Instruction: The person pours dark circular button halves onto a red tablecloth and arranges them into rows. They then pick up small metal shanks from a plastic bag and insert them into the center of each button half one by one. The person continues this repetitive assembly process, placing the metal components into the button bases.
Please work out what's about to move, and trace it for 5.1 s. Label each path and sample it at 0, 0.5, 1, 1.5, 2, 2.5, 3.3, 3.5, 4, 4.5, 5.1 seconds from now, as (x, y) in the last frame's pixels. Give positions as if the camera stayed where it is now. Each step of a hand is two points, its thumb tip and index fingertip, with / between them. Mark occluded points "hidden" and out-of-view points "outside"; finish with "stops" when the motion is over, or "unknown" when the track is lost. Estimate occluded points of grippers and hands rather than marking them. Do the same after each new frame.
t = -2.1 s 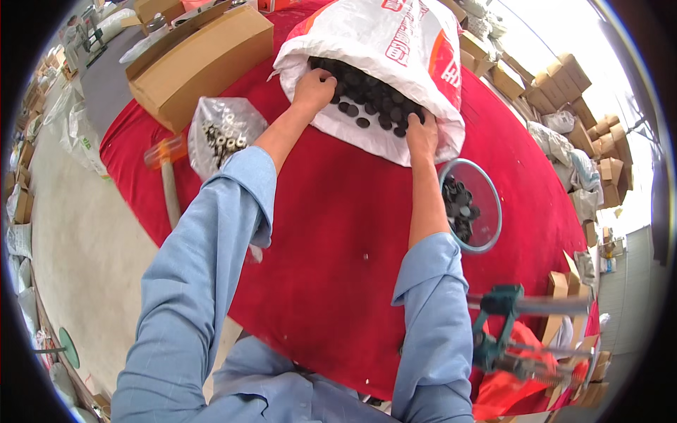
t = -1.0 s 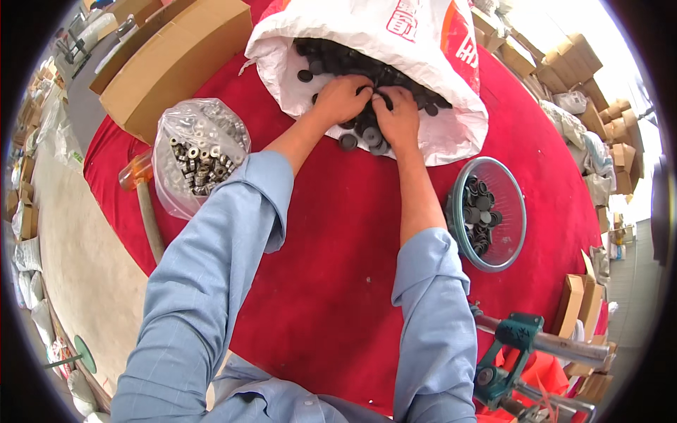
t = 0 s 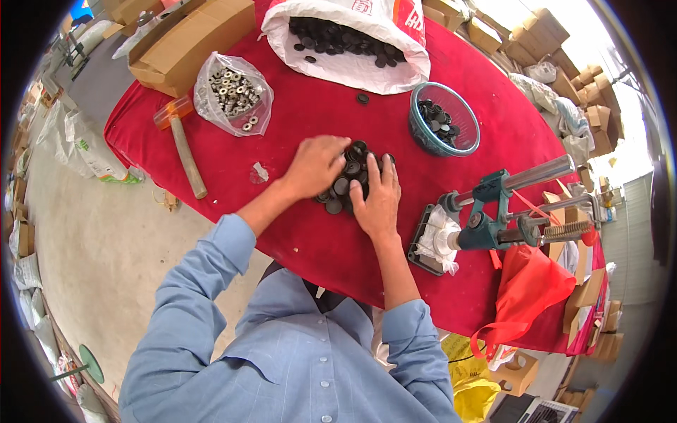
left hand: (338, 156)/(345, 140) (355, 111)/(362, 103) (335, 159)/(341, 131) (322, 163)/(322, 134) (328, 155)/(329, 139) (308, 151)/(308, 138) (323, 146)/(326, 132) (323, 142)/(325, 131) (330, 146)/(325, 136) (327, 141)/(327, 132) (336, 163)/(338, 154)
right hand: (353, 182)/(371, 153) (349, 159)/(360, 135) (325, 201)/(345, 167) (349, 202)/(362, 177) (377, 148)/(384, 136) (367, 138)/(371, 124) (359, 151)/(363, 141) (371, 145)/(372, 138) (342, 135)/(342, 127) (362, 146)/(362, 133) (356, 159)/(358, 146)

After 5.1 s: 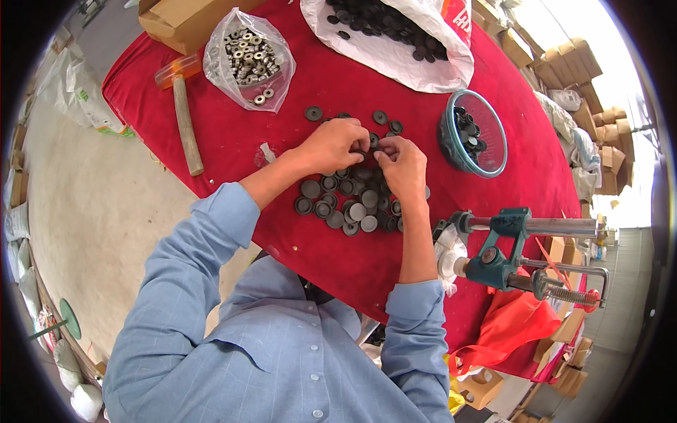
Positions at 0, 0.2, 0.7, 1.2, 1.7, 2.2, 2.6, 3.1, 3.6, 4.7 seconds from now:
bunch of dark round button halves: (354, 185) (354, 181) (346, 177) (350, 180) (350, 181) (345, 180) (348, 180) (356, 173) stops
left hand: (356, 157)/(361, 147) (326, 137)/(325, 129) (304, 140)/(307, 130) (327, 183)/(334, 167) (326, 178)/(331, 161) (285, 152)/(283, 142) (314, 165)/(325, 152) (342, 204)/(354, 189) (328, 171)/(336, 154) (364, 153)/(377, 140)
right hand: (378, 156)/(383, 143) (372, 157)/(374, 149) (346, 158)/(352, 146) (363, 159)/(367, 153) (360, 174)/(363, 161) (360, 180)/(363, 160) (376, 148)/(375, 136) (366, 206)/(368, 187) (358, 176)/(363, 160) (391, 174)/(395, 159)

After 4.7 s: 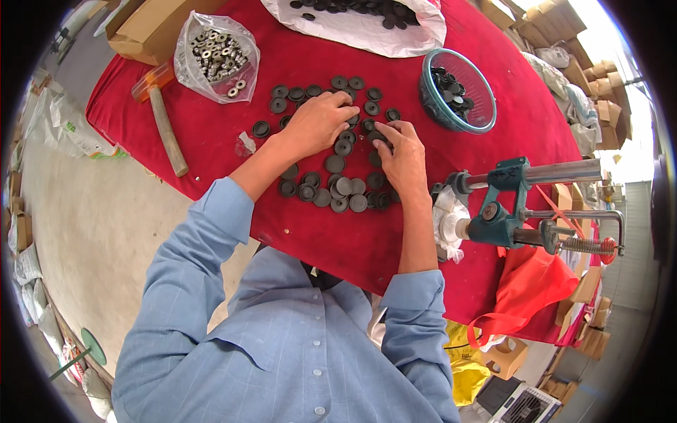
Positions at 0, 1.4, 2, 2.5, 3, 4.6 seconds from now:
left hand: (346, 126)/(357, 111) (281, 138)/(286, 128) (333, 161)/(338, 152) (352, 150)/(356, 135) (352, 148)/(353, 136) (270, 180)/(272, 173)
right hand: (377, 144)/(379, 128) (390, 140)/(390, 130) (368, 163)/(376, 156) (363, 159)/(377, 143) (368, 174)/(379, 163) (414, 155)/(422, 151)

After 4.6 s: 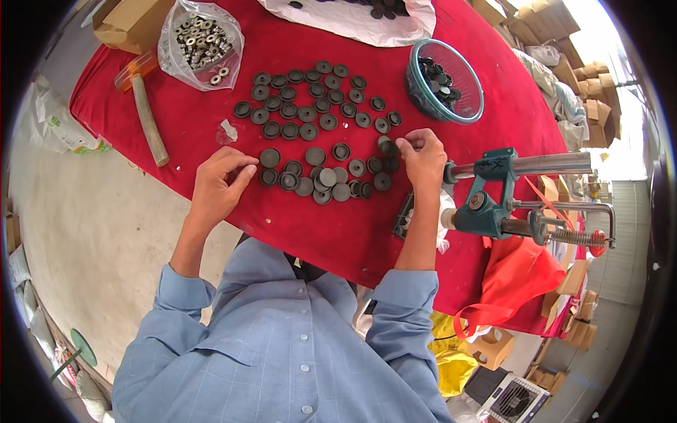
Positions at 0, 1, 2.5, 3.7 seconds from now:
left hand: (251, 169)/(253, 161) (269, 164)/(279, 151) (286, 197)/(290, 175) (301, 199)/(306, 180)
right hand: (398, 143)/(407, 139) (356, 141)/(367, 130) (360, 157)/(354, 146) (353, 224)/(379, 193)

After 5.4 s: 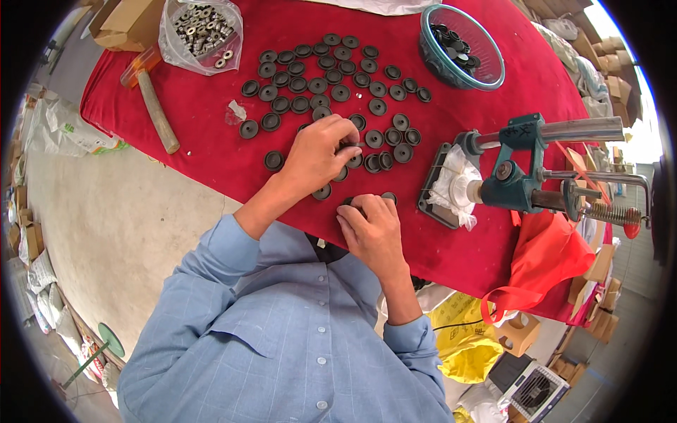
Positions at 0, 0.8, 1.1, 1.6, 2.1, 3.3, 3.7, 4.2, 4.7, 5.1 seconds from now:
left hand: (353, 152)/(352, 140) (347, 159)/(352, 150) (325, 140)/(330, 121) (315, 180)/(294, 117) (334, 184)/(322, 122) (285, 172)/(248, 111) (297, 140)/(267, 82) (299, 111)/(276, 62) (334, 95)/(325, 44) (382, 102)/(382, 58)
right hand: (345, 216)/(344, 208) (405, 166)/(411, 148) (410, 148)/(416, 129) (363, 216)/(414, 179) (350, 165)/(393, 130) (367, 181)/(393, 150) (379, 208)/(402, 177) (377, 215)/(396, 188) (378, 215)/(395, 189) (374, 216)/(388, 193)

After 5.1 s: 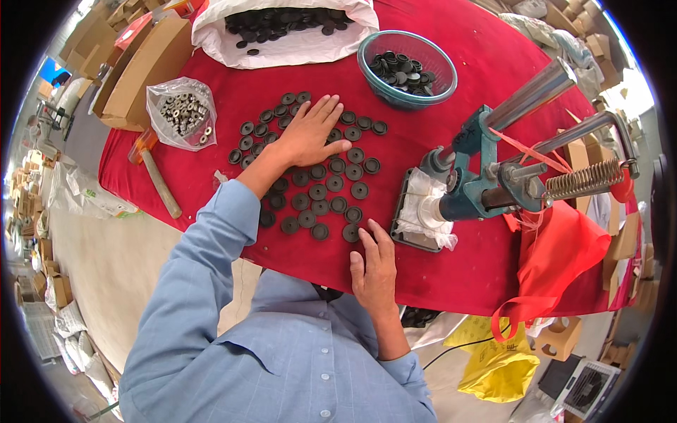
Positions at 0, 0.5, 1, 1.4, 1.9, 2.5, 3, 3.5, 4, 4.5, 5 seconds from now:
clear plastic bag of metal shanks: (183, 113) (183, 113) (183, 113) (183, 113) (183, 113) (183, 113) (183, 113) (186, 109) (171, 98) (179, 109) (178, 110)
left hand: (347, 145)/(340, 103) (373, 176)/(381, 138) (325, 130)/(317, 95) (305, 188)/(301, 137) (321, 239)/(320, 229) (251, 186)/(234, 162) (217, 129)/(205, 119) (221, 139)/(215, 138) (174, 98)/(172, 102) (196, 99)/(192, 86) (202, 92)/(194, 82)
right hand: (352, 253)/(362, 230) (352, 255)/(359, 234) (354, 253)/(361, 234) (352, 244)/(364, 221) (353, 234)/(358, 212) (358, 238)/(357, 223) (362, 247)/(360, 234) (365, 244)/(362, 233) (363, 245)/(360, 234) (364, 253)/(359, 242) (360, 249)/(356, 239)

